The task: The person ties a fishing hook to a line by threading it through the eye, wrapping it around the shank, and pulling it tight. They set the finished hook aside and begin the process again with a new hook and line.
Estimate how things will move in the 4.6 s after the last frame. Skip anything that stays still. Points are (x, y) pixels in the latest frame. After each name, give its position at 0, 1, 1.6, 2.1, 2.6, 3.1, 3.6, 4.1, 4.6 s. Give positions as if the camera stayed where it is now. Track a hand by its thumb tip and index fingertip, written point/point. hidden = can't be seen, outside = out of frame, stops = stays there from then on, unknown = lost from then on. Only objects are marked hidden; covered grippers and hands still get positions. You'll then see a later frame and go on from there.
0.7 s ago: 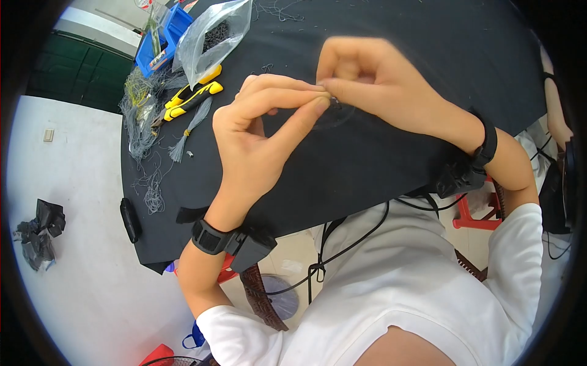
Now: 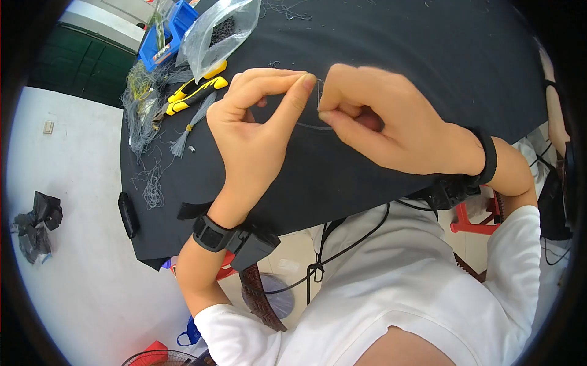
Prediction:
small dark fishing hook: (318, 82) (316, 80) (345, 100) (331, 92) (323, 98) (310, 85) (324, 92) (344, 100) (359, 98)
thin gray fishing line: (314, 127) (324, 153) (351, 91) (330, 137) (308, 115) (294, 103) (287, 100) (306, 83) (274, 70)
left hand: (306, 89)/(305, 79) (301, 88)/(299, 79) (327, 105)/(326, 94) (314, 93)/(315, 84) (291, 83)/(308, 88) (292, 80)/(291, 73) (309, 90)/(308, 83) (263, 68)/(262, 64) (173, 59)/(178, 55)
right hand: (335, 116)/(340, 111) (331, 110)/(338, 113) (346, 69)/(357, 66) (332, 93)/(343, 100) (318, 140)/(311, 140) (322, 112)/(318, 110) (331, 110)/(345, 118) (349, 113)/(374, 115) (374, 111)/(391, 114)

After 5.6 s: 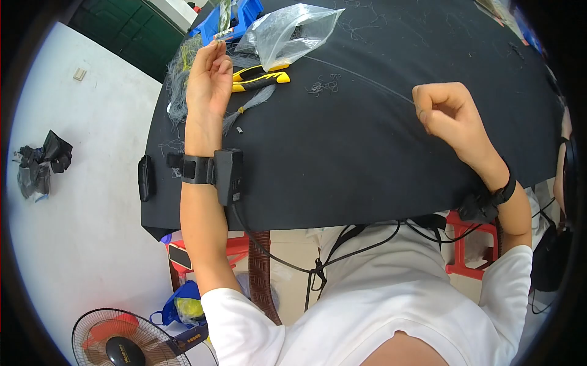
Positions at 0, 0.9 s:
small dark fishing hook: (415, 104) (379, 94)
thin gray fishing line: (335, 66) (379, 83)
left hand: (212, 43)/(214, 42) (363, 94)/(366, 86)
right hand: (422, 118)/(432, 127) (398, 112)/(382, 102)

